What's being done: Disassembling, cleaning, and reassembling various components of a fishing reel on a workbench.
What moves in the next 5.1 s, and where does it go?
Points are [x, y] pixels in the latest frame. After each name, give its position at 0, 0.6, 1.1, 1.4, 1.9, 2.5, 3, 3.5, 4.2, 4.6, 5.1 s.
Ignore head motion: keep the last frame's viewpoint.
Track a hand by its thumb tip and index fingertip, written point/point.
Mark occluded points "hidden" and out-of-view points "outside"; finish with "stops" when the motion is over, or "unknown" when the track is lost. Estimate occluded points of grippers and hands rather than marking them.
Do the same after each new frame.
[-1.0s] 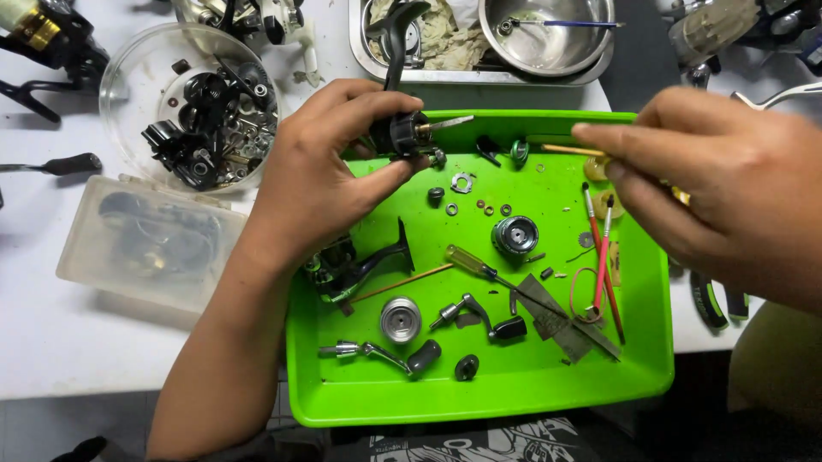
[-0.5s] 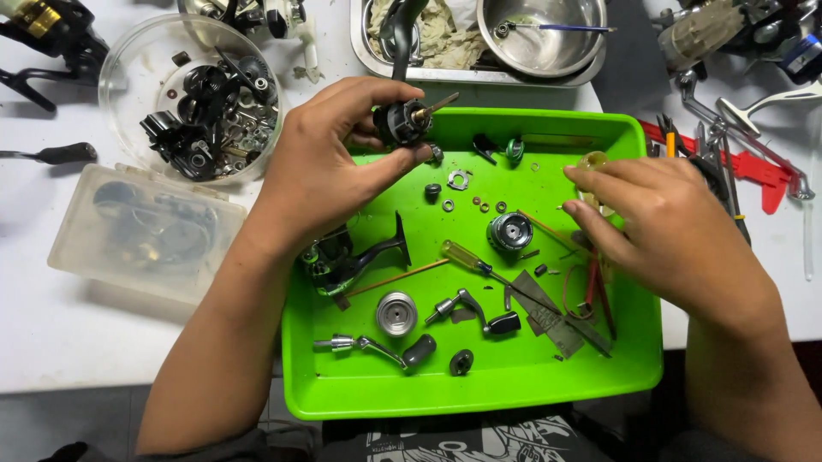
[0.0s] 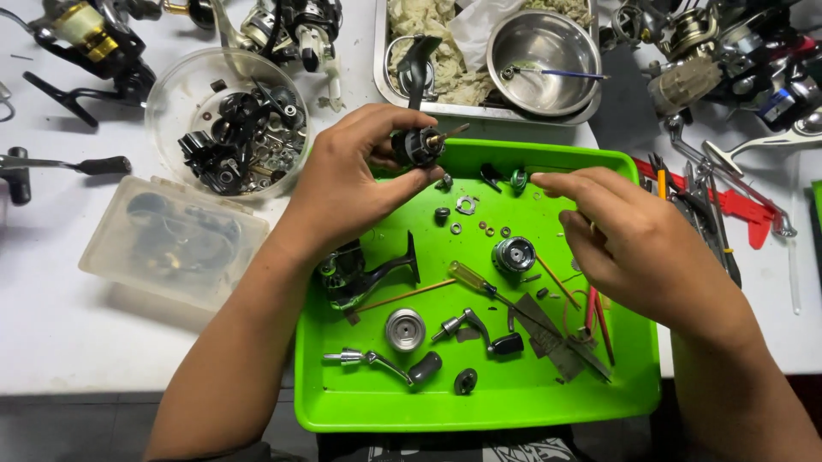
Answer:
black reel body with shaft: [415, 145] [395, 117] [366, 100] [376, 101] [386, 107] [388, 108] [390, 111] [400, 117] [406, 122] [411, 129] [420, 147]
metal retainer ring plate: [466, 204] [466, 204] [466, 204] [466, 204] [466, 204] [466, 204] [466, 204] [463, 200] [464, 207] [474, 186] [477, 137]
reel rotor with bail wire: [414, 74] [414, 74] [414, 69] [415, 72] [414, 57] [433, 46] [441, 61] stops
left hand: [440, 174]/[434, 127] [424, 144]/[406, 100] [396, 116]/[383, 70] [399, 121]/[391, 70] [406, 132]/[402, 73] [408, 133]/[409, 82] [415, 137]/[412, 87] [422, 143]/[420, 96] [424, 147]/[426, 101] [430, 156]/[435, 110] [437, 175]/[447, 132]
right hand: [566, 220]/[538, 181] [533, 156]/[524, 132] [435, 100]/[403, 79] [439, 101]/[409, 66] [414, 88]/[405, 51] [433, 74]/[427, 40] [465, 90]/[465, 78] [469, 210]/[463, 194] [469, 207]/[458, 202] [484, 186]/[468, 173] [497, 144]/[485, 108]

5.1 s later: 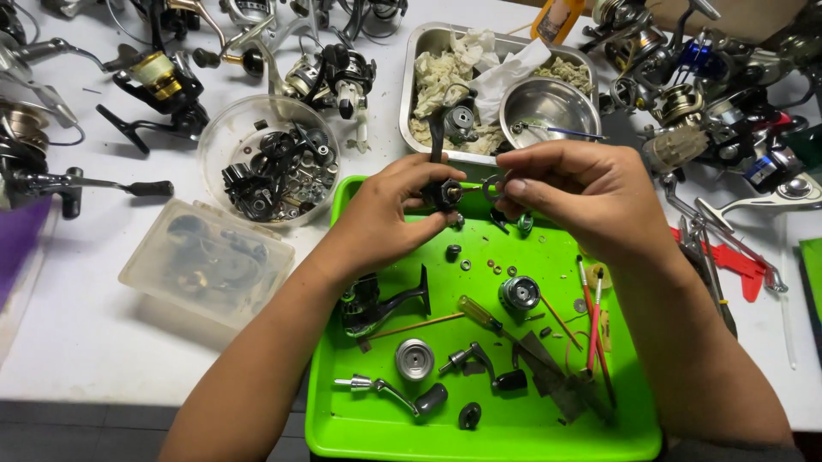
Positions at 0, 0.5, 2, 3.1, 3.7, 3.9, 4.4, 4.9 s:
black reel body with shaft: [442, 193] [441, 194] [433, 180] [438, 183] [453, 172] [470, 179] [462, 193] [458, 202]
metal retainer ring plate: [493, 187] [482, 199] [487, 238] [522, 180] [529, 152] [546, 142] [503, 178] [473, 196]
left hand: [455, 218]/[466, 181] [453, 217]/[461, 181] [447, 203]/[451, 158] [449, 208]/[455, 162] [467, 200]/[475, 162] [478, 206]/[490, 169] [471, 218]/[483, 183] [462, 223]/[475, 187]
right hand: [511, 195]/[501, 164] [497, 206]/[485, 178] [485, 243]/[496, 242] [522, 190]/[510, 168] [535, 160]/[522, 136] [530, 175]/[533, 123] [491, 201]/[489, 165] [469, 217]/[460, 181]

